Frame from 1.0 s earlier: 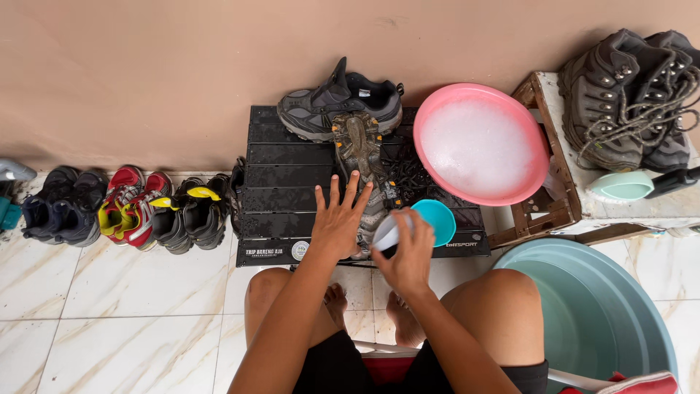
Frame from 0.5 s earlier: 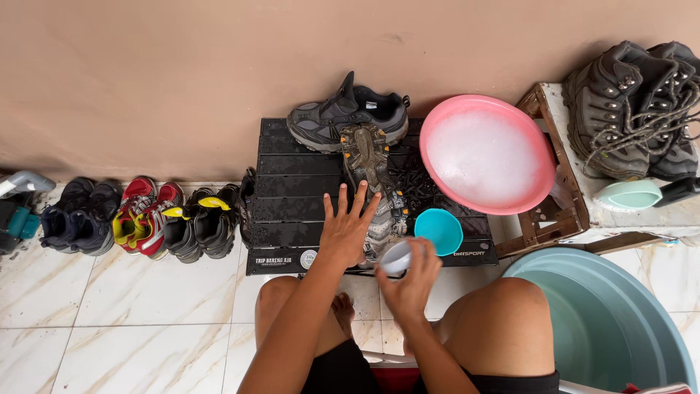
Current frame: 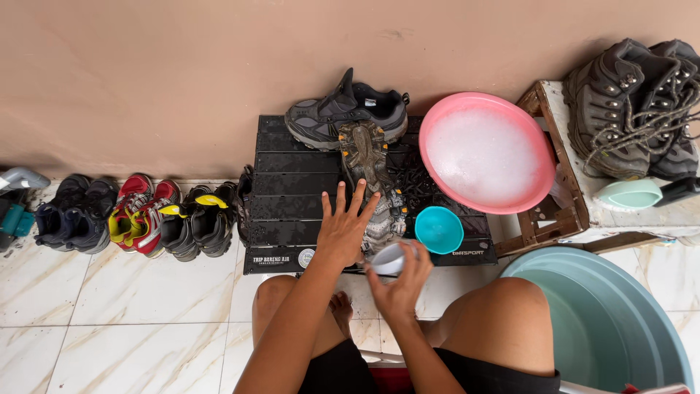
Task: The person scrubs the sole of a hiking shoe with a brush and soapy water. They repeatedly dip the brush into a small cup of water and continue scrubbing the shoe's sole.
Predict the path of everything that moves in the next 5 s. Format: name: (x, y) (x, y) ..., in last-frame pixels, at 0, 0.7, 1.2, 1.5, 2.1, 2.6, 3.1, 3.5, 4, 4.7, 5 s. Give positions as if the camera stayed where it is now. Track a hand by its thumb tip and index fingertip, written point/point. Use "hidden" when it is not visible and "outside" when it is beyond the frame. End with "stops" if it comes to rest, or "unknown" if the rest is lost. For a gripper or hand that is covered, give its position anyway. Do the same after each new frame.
hiking shoe with muddy, orange-studded sole: (371, 189) (370, 187) (370, 188) (366, 188) (371, 190) (351, 194) (298, 199) (303, 200) stops
white scrub brush: (388, 258) (380, 261) (380, 260) (433, 258) (391, 268) (394, 264) (361, 259) (382, 235) (383, 237) (374, 246) (376, 245)
left hand: (348, 242)/(380, 194) (350, 242)/(379, 194) (354, 247)/(378, 193) (356, 257)/(372, 192) (370, 222)/(402, 201) (349, 250)/(395, 203) (319, 257)/(347, 195) (334, 253)/(355, 190) (337, 265)/(358, 199) stops
right hand: (368, 267)/(399, 244) (362, 271)/(386, 246) (367, 273)/(383, 243) (408, 260)/(454, 240) (371, 280)/(401, 244) (374, 277)/(405, 242) (353, 283)/(363, 233) (366, 251)/(397, 213) (369, 255)/(394, 213) (359, 268)/(384, 223) (362, 266)/(386, 221)

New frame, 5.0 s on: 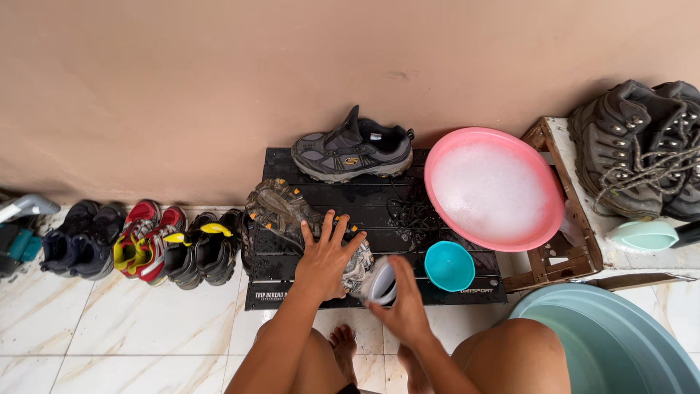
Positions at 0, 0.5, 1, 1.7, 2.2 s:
hiking shoe with muddy, orange-studded sole: (310, 231) (307, 232) (308, 232) (311, 229) (327, 234)
white scrub brush: (381, 281) (374, 285) (373, 290) (389, 283) (401, 264)
left hand: (341, 297)/(363, 234) (336, 292)/(362, 234) (338, 293)/(362, 234) (337, 288)/(363, 232) (348, 304)/(378, 245)
right hand: (366, 303)/(391, 256) (365, 311)/(381, 266) (360, 313)/(379, 268) (382, 308)/(391, 259) (448, 275)/(470, 247)

